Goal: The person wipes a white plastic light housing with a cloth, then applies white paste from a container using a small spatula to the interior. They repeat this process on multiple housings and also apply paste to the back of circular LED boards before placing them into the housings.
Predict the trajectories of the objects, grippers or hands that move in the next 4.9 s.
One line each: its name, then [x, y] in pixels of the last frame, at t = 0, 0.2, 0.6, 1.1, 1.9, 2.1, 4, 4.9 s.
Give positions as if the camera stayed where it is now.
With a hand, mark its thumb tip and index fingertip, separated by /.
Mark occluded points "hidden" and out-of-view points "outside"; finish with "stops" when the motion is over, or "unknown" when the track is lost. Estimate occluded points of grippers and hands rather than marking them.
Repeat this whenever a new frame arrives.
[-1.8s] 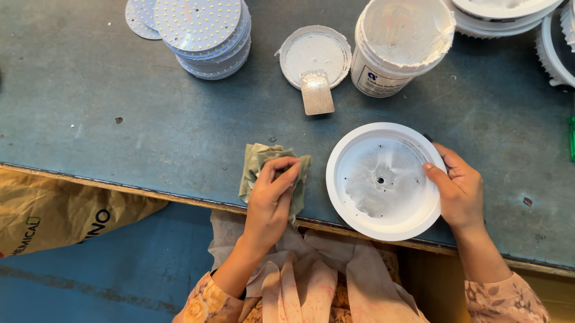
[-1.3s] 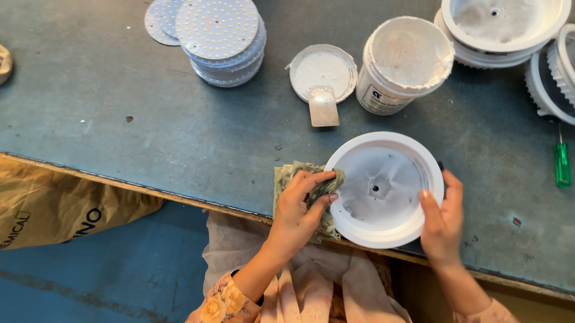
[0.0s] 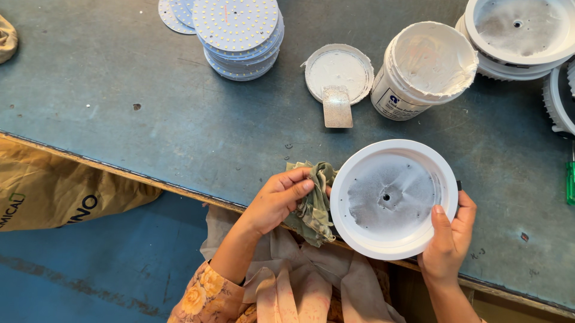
white round light housing: [394, 199] [390, 202] [392, 204] [384, 212] [382, 213] [383, 213] [366, 194] [378, 184]
green patterned cloth: [313, 203] [311, 203] [312, 199] [310, 207] [310, 210] [305, 217] [282, 172] [361, 225]
left hand: [307, 184]/[321, 180] [327, 200]/[330, 186] [334, 200]/[331, 193] [334, 210]/[329, 204] [338, 213]/[333, 208] [330, 205]/[321, 206] [306, 186]/[304, 161] [461, 279]/[452, 213]
right hand: [438, 210]/[447, 189] [435, 211]/[445, 191] [438, 214]/[449, 193] [436, 217]/[443, 194] [435, 216]/[436, 194] [437, 219]/[442, 200] [434, 209]/[413, 191] [494, 204]/[428, 176]

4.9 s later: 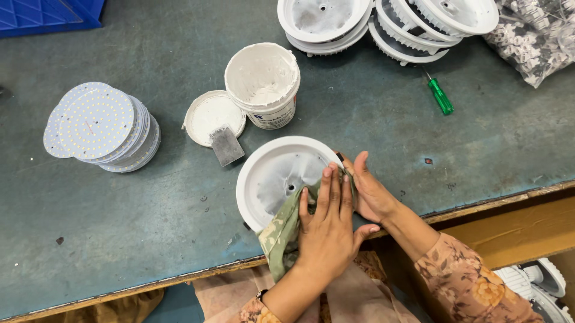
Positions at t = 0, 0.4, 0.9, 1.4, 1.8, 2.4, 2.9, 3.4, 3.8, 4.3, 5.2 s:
green patterned cloth: [289, 224] [301, 196] [287, 212] [186, 261] [142, 214] [133, 227] stops
small flat metal spatula: [226, 146] [226, 146] [226, 146] [226, 146] [226, 146] [213, 141] [204, 126] [247, 65] [266, 49] [285, 50] [307, 66]
left hand: [376, 225]/[343, 177] [361, 196]/[326, 151] [347, 226]/[348, 185] [215, 250]/[226, 222] [172, 230]/[128, 202] [176, 241]/[160, 224] [175, 243]/[164, 226] [182, 238]/[170, 222] [220, 219]/[208, 201] [213, 219]/[208, 206] [211, 210]/[211, 197]
right hand: [367, 153]/[325, 153] [367, 156]/[324, 151] [361, 155]/[320, 157] [344, 161]/[327, 154] [359, 165]/[350, 147] [215, 171]/[204, 154] [203, 129]/[191, 130] [233, 66]/[220, 53] [258, 41]/[255, 28] [271, 41]/[272, 29] [299, 63]/[299, 65]

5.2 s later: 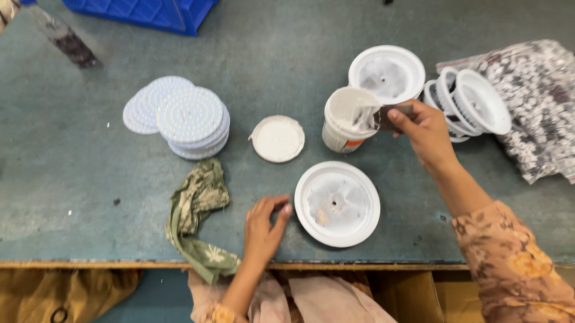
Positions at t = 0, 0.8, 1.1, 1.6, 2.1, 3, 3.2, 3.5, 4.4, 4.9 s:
white round light housing: [337, 204] [332, 206] [332, 212] stops
small flat metal spatula: [381, 118] [322, 207] [324, 219] [342, 194] [334, 198] [334, 193] [347, 209] [346, 222] [330, 195] [344, 213]
left hand: [287, 207]/[284, 197] [294, 187]/[296, 183] [297, 189]/[298, 185] [301, 197]/[300, 190] [300, 200]/[299, 193] [299, 200]/[298, 193] stops
right hand: [389, 115]/[385, 116] [327, 222]/[317, 213] [342, 225]/[330, 217] [354, 201]/[344, 191] [341, 201]/[330, 192] [342, 201]/[326, 194] [361, 216]/[343, 209] [365, 221]/[348, 213] [348, 201]/[332, 194] [362, 211]/[347, 204]

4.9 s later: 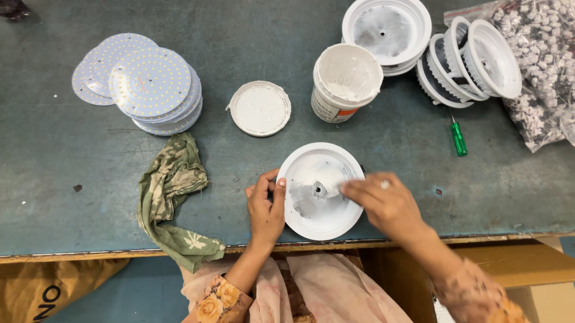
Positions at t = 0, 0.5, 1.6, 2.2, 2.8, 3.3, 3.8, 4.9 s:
white round light housing: [321, 191] [320, 191] [319, 191] [317, 192] [315, 188] [317, 187] [318, 177] [323, 198]
small flat metal spatula: [337, 190] [337, 203] [314, 170] [302, 164] [305, 162] [315, 170] [363, 178] [328, 68]
right hand: [359, 194]/[342, 187] [356, 216]/[339, 204] [328, 177]/[314, 170] [321, 172]/[304, 164] [326, 165]/[310, 160] [333, 179]/[317, 171] [373, 185]/[371, 175] [336, 72]/[327, 69]

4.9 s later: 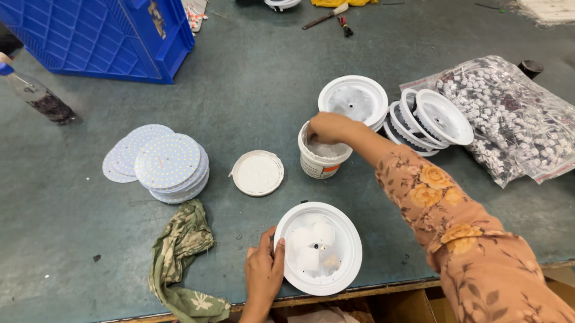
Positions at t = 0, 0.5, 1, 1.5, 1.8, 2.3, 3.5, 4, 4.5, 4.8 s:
small flat metal spatula: [312, 139] [320, 145] [325, 151] [322, 145] [319, 149] [332, 125] [335, 218] [319, 236] [311, 228] [304, 231]
right hand: [319, 142]/[311, 140] [326, 151]/[319, 151] [328, 155]/[321, 156] [320, 147]/[321, 142] [315, 149]/[315, 149] [334, 118]/[328, 119] [349, 219]/[340, 210] [334, 255]/[319, 238] [329, 235]/[314, 227] [326, 229]/[308, 229]

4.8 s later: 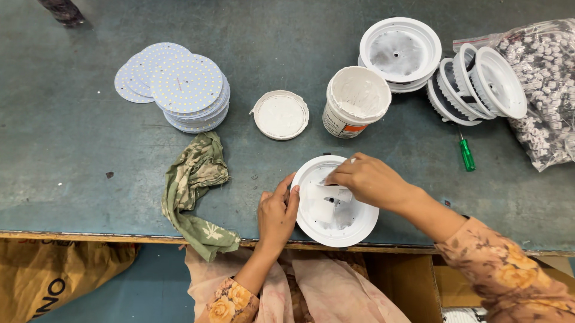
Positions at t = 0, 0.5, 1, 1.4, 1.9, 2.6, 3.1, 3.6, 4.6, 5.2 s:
white round light housing: [334, 201] [333, 200] [350, 212] [343, 209] [336, 208] [332, 207] [333, 206] [332, 204] stops
small flat metal spatula: [325, 183] [351, 182] [379, 184] [368, 177] [339, 182] [322, 178] [353, 208] [342, 189] [337, 231] [345, 221]
left hand: [297, 189]/[295, 176] [296, 187]/[294, 174] [306, 209]/[297, 196] [315, 180]/[312, 177] [303, 183]/[300, 182] [299, 183]/[297, 181] stops
right hand: [350, 184]/[329, 182] [374, 190]/[360, 181] [387, 191]/[384, 184] [379, 184]/[377, 174] [353, 198]/[341, 183] [345, 191]/[328, 179] [369, 224]/[352, 212] [358, 201]/[345, 190] [355, 240]/[338, 226] [359, 238]/[346, 224]

